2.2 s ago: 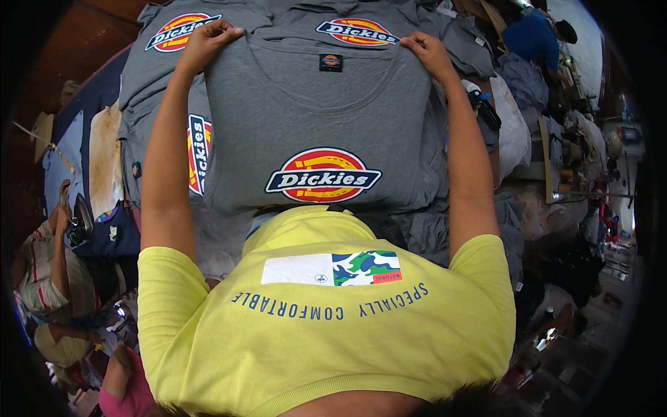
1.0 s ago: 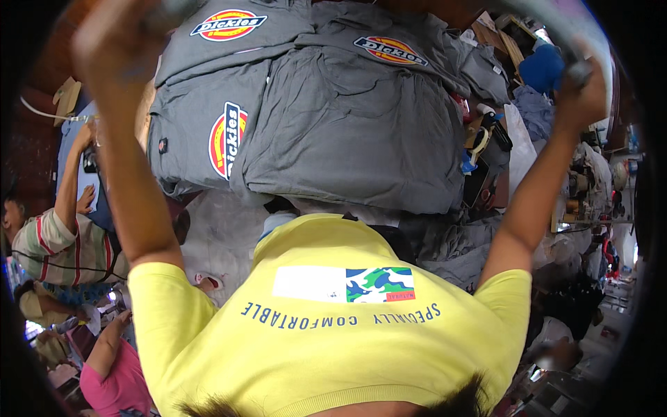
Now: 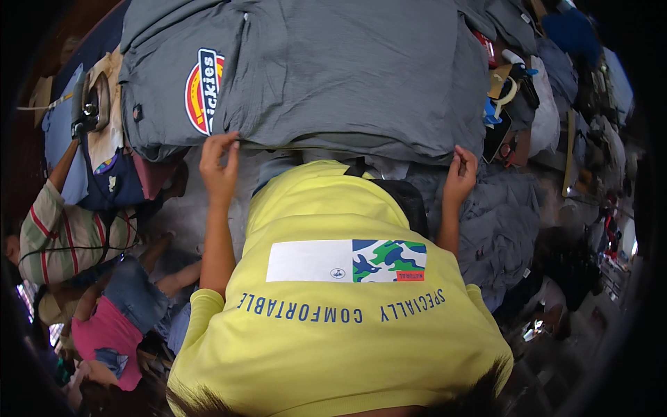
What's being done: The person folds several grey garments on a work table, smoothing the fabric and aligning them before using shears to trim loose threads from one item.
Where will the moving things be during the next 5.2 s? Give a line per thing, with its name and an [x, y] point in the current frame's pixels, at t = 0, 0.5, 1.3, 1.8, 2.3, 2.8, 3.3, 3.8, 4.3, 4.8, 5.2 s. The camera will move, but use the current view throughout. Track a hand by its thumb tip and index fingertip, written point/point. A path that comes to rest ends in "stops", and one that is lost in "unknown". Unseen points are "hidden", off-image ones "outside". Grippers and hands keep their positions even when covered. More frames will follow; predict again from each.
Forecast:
grey Dickies T-shirt: [349, 63] [356, 62] [353, 53] [348, 49] [345, 40] [352, 133] [378, 80] [356, 69] [351, 73] [249, 30] [80, 120]
left hand: [236, 145]/[236, 133] [255, 135]/[240, 144] [243, 163]/[234, 157] [244, 164]/[233, 158] [242, 169]/[234, 158] [163, 345]/[147, 329] [137, 27]/[173, 8] [241, 131]/[236, 114] [198, 141]/[196, 139] unknown
right hand: [458, 155]/[459, 147] [444, 142]/[440, 141] [449, 146]/[450, 145] [497, 146]/[499, 147] [439, 170]/[446, 156] [568, 279]/[562, 281] [555, 77]/[542, 64] [461, 151]/[465, 128] [490, 157]/[498, 150] unknown

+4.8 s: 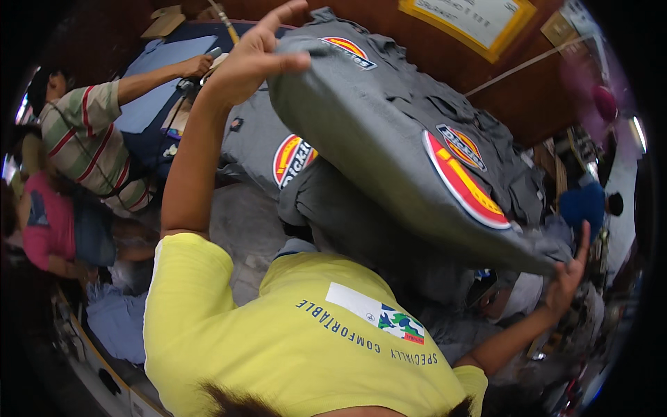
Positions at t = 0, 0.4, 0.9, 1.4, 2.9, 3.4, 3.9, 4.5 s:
grey Dickies T-shirt: [412, 167] [341, 128] [382, 8] [328, 69] stops
left hand: [300, 58]/[300, 12] [174, 39]/[188, 15] outside [278, 96]/[276, 86] outside [326, 383]/[354, 376] [350, 362]/[387, 349] [328, 210]/[328, 186]
right hand: [565, 259]/[585, 223] [581, 233]/[581, 210] [504, 34]/[505, 30] [410, 138]/[416, 128] [414, 312]/[413, 298] [467, 319]/[460, 309] [426, 331]/[413, 319] [454, 274]/[469, 267]

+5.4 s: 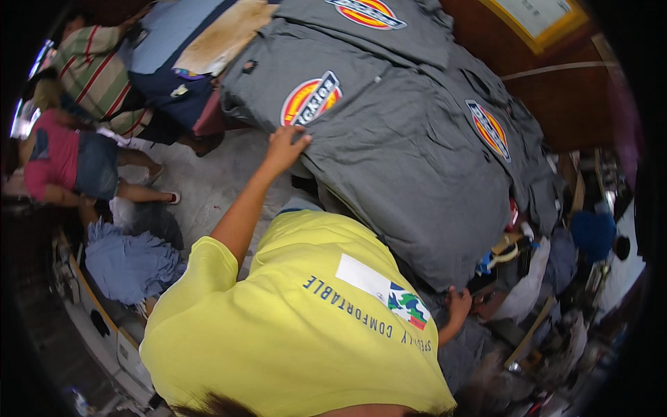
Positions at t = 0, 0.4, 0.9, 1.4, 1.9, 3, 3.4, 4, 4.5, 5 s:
grey Dickies T-shirt: [406, 172] [414, 174] [416, 175] [467, 139] [417, 146] [425, 154] [415, 158] [422, 165] [436, 158] [441, 147]
left hand: [309, 139]/[301, 129] [312, 146]/[308, 135] [316, 150]/[317, 135] outside outside [283, 95]/[282, 93] [300, 106]/[301, 96] [401, 229]/[414, 224] [399, 202]/[405, 200] [389, 140]/[388, 141]
right hand: [453, 286]/[456, 293] [473, 292]/[472, 291] [435, 283]/[450, 281] [593, 292]/[610, 278] [599, 224]/[605, 213] [454, 257]/[456, 261] [449, 261]/[457, 260] [432, 255]/[450, 245] [462, 269]/[475, 251] [502, 288]/[504, 248]

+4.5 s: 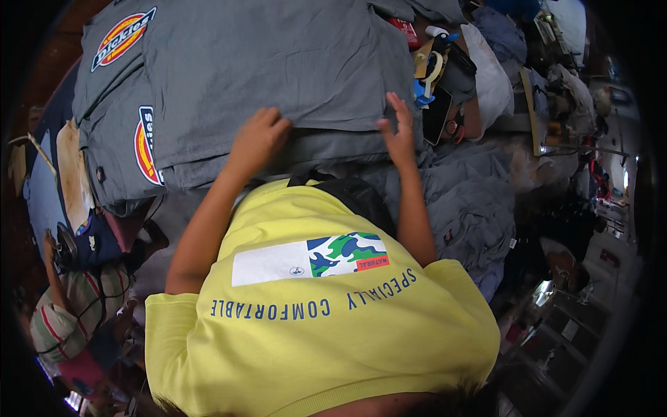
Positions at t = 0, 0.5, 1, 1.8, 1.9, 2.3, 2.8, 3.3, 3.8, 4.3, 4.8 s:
grey Dickies T-shirt: [271, 63] [258, 54] [254, 53] [237, 53] [237, 54] [237, 51] [228, 49] stops
black-handled shears: [456, 126] [456, 126] [462, 112] [468, 127] [474, 123] [349, 97] [284, 96] [289, 93] [276, 89] [264, 81] [267, 81]
left hand: [280, 131]/[281, 124] [217, 100]/[221, 99] [245, 104]/[245, 102] [247, 88]/[242, 83] [246, 89]/[241, 84] [248, 87]/[244, 82] [249, 88]/[244, 79] [245, 86]/[242, 82] [245, 84]/[243, 79] [237, 83]/[233, 77] [227, 79]/[225, 74]
right hand: [395, 123]/[395, 93] [451, 107]/[410, 68] [455, 118]/[459, 104] [465, 126]/[470, 124] [470, 121]/[475, 120] [342, 111]/[349, 84] [289, 122]/[296, 87] [302, 117]/[304, 90] [284, 116]/[291, 82] [276, 114]/[283, 75] [279, 108]/[286, 75]

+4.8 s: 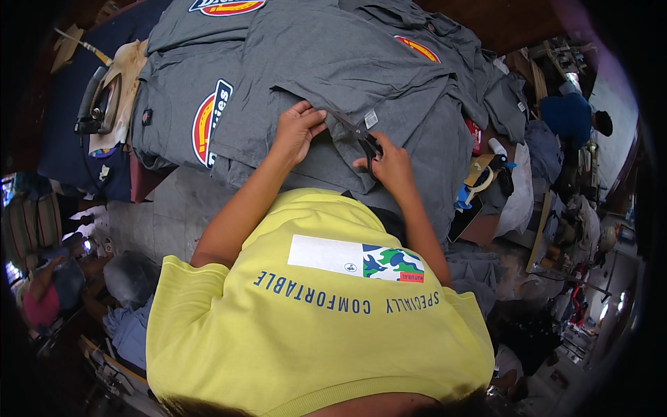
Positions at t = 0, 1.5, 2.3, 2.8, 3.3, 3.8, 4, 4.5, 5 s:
grey Dickies T-shirt: [336, 81] hidden [339, 87] [347, 85] [351, 87] [350, 88] [345, 87] [341, 86] [339, 85]
black-handled shears: [362, 139] [349, 123] [457, 126] [484, 226] [473, 237] stops
right hand: [354, 163]/[372, 136] [346, 148]/[363, 121] [447, 142]/[461, 126] [475, 230]/[483, 233] [475, 194]/[467, 194] [464, 203]/[461, 203] [459, 204]/[457, 207] [405, 155]/[407, 154] [337, 118]/[347, 103]

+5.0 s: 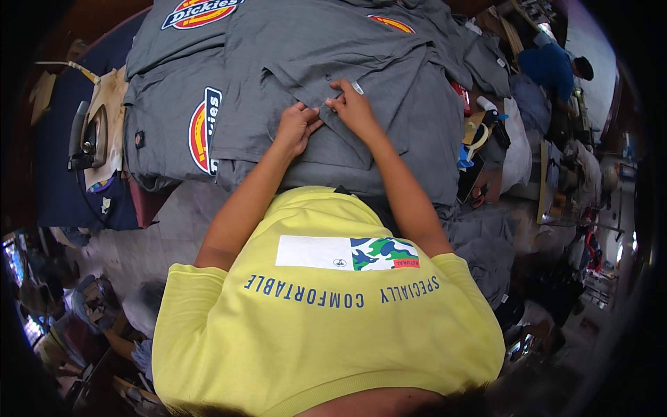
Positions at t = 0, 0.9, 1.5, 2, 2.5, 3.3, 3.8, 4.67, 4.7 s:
grey Dickies T-shirt: [323, 71] [311, 77] [347, 107] [342, 118] [340, 121] [337, 108] [343, 101] [384, 142] [390, 157]
left hand: [316, 109]/[318, 103] [356, 118]/[359, 109] [272, 180]/[266, 162] [268, 187]/[261, 168] [263, 194]/[256, 172] [236, 128]/[234, 140] [230, 128]/[227, 147] [184, 209]/[181, 199] [165, 243]/[161, 229]
right hand: [328, 102]/[334, 87] [368, 117]/[367, 95] [483, 178]/[490, 162] [473, 187]/[476, 176] [473, 186]/[476, 176] [453, 143]/[455, 131] [451, 142]/[455, 133] [521, 202]/[524, 192] [534, 225]/[537, 216]

